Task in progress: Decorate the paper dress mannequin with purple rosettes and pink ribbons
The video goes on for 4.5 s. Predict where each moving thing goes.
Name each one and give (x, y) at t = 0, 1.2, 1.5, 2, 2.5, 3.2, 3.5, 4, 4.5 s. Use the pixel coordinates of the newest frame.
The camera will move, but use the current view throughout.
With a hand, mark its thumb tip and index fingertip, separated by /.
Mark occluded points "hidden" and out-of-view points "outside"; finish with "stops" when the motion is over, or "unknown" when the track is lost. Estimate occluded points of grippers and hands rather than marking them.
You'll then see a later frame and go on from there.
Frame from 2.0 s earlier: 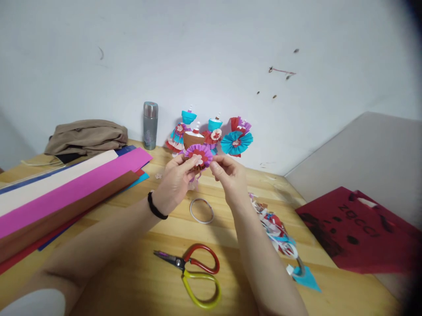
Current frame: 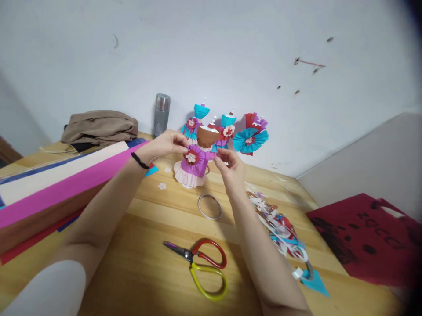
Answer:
purple paper rosette: (193, 158) (199, 149) stops
left hand: (191, 153)/(191, 152) (193, 150)/(194, 145) (195, 157)/(200, 148) (195, 156)/(200, 147) (197, 156)/(198, 150) (198, 155)/(201, 149) (199, 155)/(200, 149) (197, 155)/(199, 145) (198, 151)/(197, 144)
right hand: (214, 157)/(216, 152) (192, 151)/(218, 128) (194, 150)/(219, 127) (194, 150)/(220, 128) (194, 150)/(214, 130) (195, 151)/(208, 135) stops

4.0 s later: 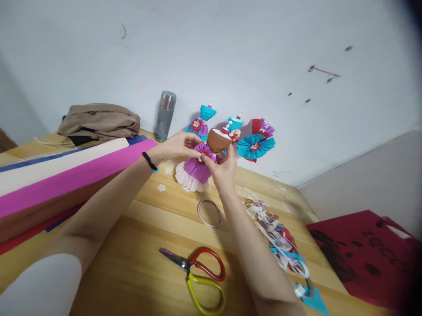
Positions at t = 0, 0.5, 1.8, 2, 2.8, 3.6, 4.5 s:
left hand: (202, 158)/(205, 147) (203, 154)/(203, 147) (203, 154)/(206, 141) (203, 158)/(207, 146) (204, 159)/(208, 147) (205, 161)/(208, 149) (208, 165)/(210, 152)
right hand: (201, 154)/(217, 138) (200, 155)/(216, 138) (202, 155)/(212, 141) (201, 154)/(212, 141) (201, 156)/(208, 145) (211, 156)/(212, 149) (203, 202)/(201, 195)

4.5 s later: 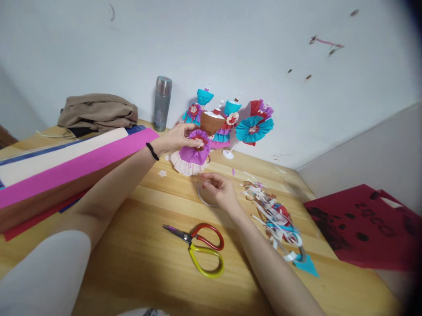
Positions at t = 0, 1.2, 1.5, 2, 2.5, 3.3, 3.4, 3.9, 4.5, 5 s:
purple paper rosette: (198, 141) (197, 142) (197, 142) (197, 141) (196, 141) (195, 140) (195, 140) (196, 140) (181, 125) (179, 107)
mannequin in brown and purple paper dress: (200, 145) (198, 145) (199, 145) (198, 145) (198, 143) (196, 144) (196, 145) (197, 144) (183, 131) (180, 116)
left hand: (204, 146)/(207, 135) (200, 143)/(200, 138) (200, 143)/(201, 137) (203, 142)/(202, 136) (200, 143)/(207, 128) (198, 148)/(206, 131) (201, 146)/(206, 133) (209, 141)/(205, 139) (192, 122)/(188, 120) (189, 106)/(186, 103)
right hand: (202, 183)/(200, 177) (186, 163)/(189, 168) (185, 165)/(188, 167) (185, 170)/(186, 177) (203, 187)/(201, 192) (201, 192)/(199, 199) stops

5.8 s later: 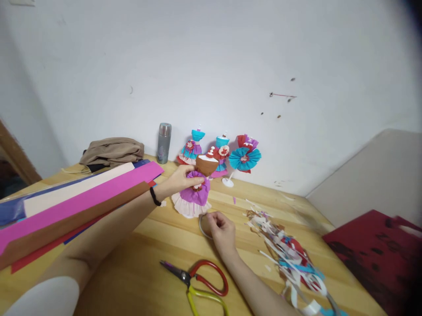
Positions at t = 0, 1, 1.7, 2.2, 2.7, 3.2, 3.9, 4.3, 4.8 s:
magenta crepe paper sheet: (86, 198) (69, 213) (71, 215) (69, 216) (67, 217) (79, 212) (96, 206) (96, 206) (81, 213)
left hand: (207, 182)/(203, 181) (159, 181)/(153, 177) (151, 172)/(145, 175) unknown
right hand: (208, 213)/(206, 222) (205, 216)/(204, 220) (204, 217)/(202, 222) (201, 221)/(200, 226) stops

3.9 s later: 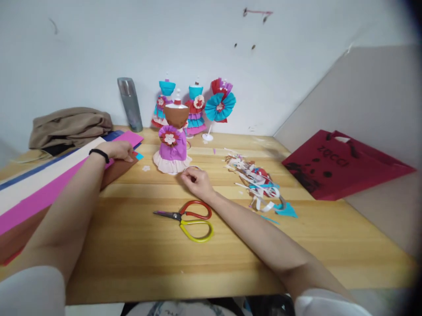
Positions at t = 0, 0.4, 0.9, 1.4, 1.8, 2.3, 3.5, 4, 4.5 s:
magenta crepe paper sheet: (66, 181) (66, 181) (46, 198) (54, 200) (40, 210) (41, 194) (61, 170) (55, 180) (50, 191)
brown crepe paper sheet: (53, 208) (53, 208) (53, 208) (53, 208) (53, 208) (53, 208) (70, 162) (64, 177) (68, 182)
red crepe paper sheet: (15, 255) (15, 255) (15, 255) (15, 255) hidden hidden (79, 190) (79, 200) (79, 200)
left hand: (131, 160)/(128, 159) (118, 144)/(112, 140) (123, 146)/(120, 143) (131, 163)/(123, 160) (95, 147)/(92, 149) (126, 152)/(116, 152) (96, 142)/(97, 146) (98, 145)/(99, 147) (103, 160)/(100, 162)

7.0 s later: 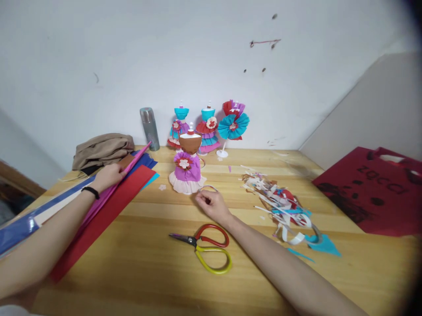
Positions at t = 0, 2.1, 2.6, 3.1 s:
magenta crepe paper sheet: (102, 198) (133, 150) (132, 158) (130, 155)
brown crepe paper sheet: (123, 164) (50, 220) stops
left hand: (129, 173)/(122, 178) (121, 133)/(120, 133) stops
right hand: (197, 198)/(198, 205) (183, 124)/(185, 129) unknown

